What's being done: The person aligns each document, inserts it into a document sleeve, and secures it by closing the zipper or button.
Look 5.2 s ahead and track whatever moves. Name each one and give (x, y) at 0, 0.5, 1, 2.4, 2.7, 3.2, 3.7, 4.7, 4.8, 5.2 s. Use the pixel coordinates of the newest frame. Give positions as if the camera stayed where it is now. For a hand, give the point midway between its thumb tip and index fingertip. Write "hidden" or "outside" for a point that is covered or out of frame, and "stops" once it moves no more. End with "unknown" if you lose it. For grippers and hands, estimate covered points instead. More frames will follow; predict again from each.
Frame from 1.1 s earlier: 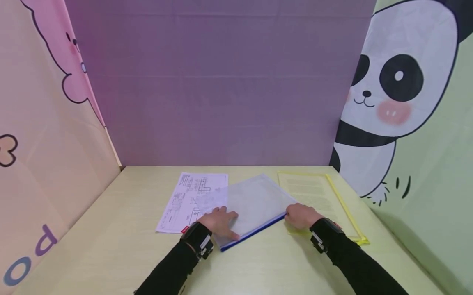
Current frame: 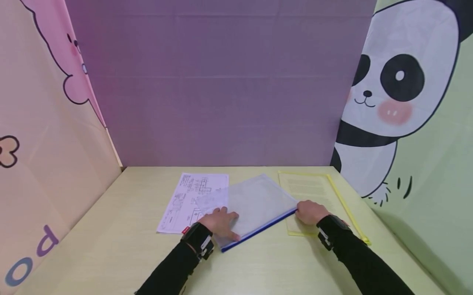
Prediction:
left hand: (241, 227) (241, 227) (241, 227) (240, 227) (238, 226) (205, 202) (177, 209) (182, 212) (181, 211) (178, 209)
right hand: (300, 214) (306, 212) (307, 211) (274, 218) (254, 227) (248, 229) (248, 233) (248, 236) (248, 235) (240, 226)

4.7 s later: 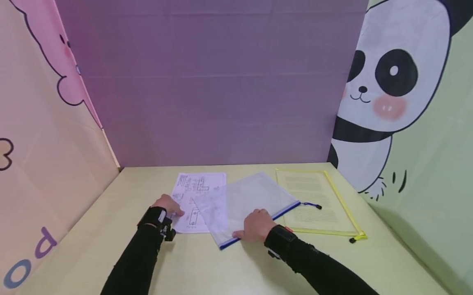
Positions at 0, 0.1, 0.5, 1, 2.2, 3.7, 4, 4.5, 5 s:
clear document sleeve with blue zipper: (245, 205) (245, 205) (244, 205) (231, 205) (225, 206) stops
white sheet with technical drawings: (193, 201) (193, 201) (194, 201) (187, 203) (195, 149) (242, 157) (257, 153) (280, 153) (288, 151)
left hand: (179, 212) (179, 211) (175, 209) (161, 207) (170, 157) (218, 171) (222, 185) (245, 210) (257, 220)
right hand: (246, 233) (246, 233) (237, 224) (235, 223) (237, 210) (259, 174) (274, 171) (292, 170) (301, 167)

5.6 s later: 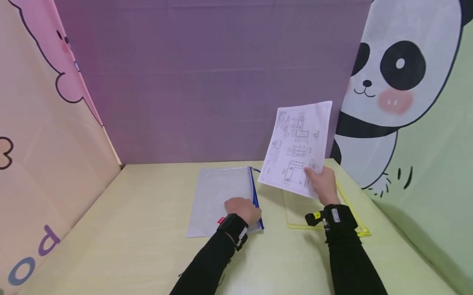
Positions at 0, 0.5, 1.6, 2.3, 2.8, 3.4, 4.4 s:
white sheet with technical drawings: (296, 148) (289, 162) (274, 187) (274, 188) (274, 191) stops
left hand: (252, 214) (250, 216) (247, 210) (246, 212) (244, 210) stops
right hand: (308, 165) (302, 177) (289, 191) (288, 194) (288, 197) (287, 197) (295, 199)

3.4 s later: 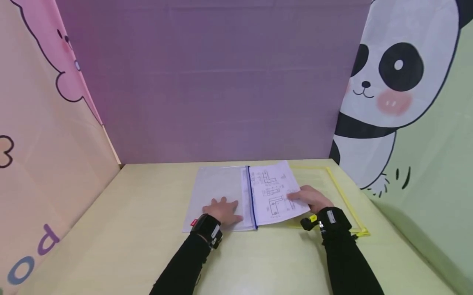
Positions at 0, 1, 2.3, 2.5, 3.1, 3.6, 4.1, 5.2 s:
white sheet with technical drawings: (271, 193) (271, 193) (264, 194) (263, 194) (263, 195) (262, 194) (259, 194) (254, 196)

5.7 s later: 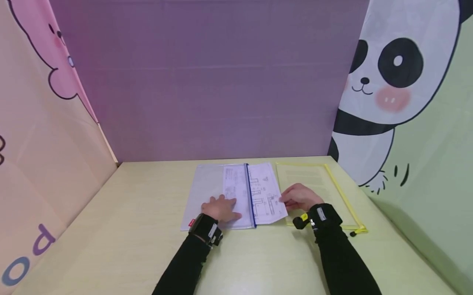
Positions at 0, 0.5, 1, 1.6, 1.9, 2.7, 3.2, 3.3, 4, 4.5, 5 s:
white sheet with technical drawings: (251, 194) (250, 193) (247, 193) (244, 194) (242, 194) (238, 194) (238, 194) (238, 194) (236, 195) (233, 195) (231, 195)
right hand: (280, 200) (279, 199) (276, 200) (272, 202) (271, 202) (266, 203) (266, 203) (266, 203) (263, 203) (262, 204) (259, 205)

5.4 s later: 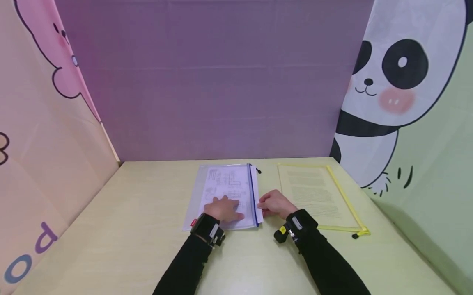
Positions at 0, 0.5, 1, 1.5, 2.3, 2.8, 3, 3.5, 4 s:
clear document sleeve with blue zipper: (222, 197) (228, 197) (230, 197) (231, 197) (233, 197) (233, 199) (232, 201) (230, 201) (230, 207)
white sheet with technical drawings: (231, 196) (236, 196) (240, 196) (239, 196) (234, 197) (234, 199) (233, 201) (230, 201) (230, 207)
left hand: (243, 210) (235, 210) (233, 208) (233, 209) (234, 211) (234, 212) (233, 212) (238, 214) (233, 218)
right hand: (259, 206) (265, 206) (269, 206) (267, 205) (264, 207) (264, 207) (266, 207) (268, 202) (281, 190)

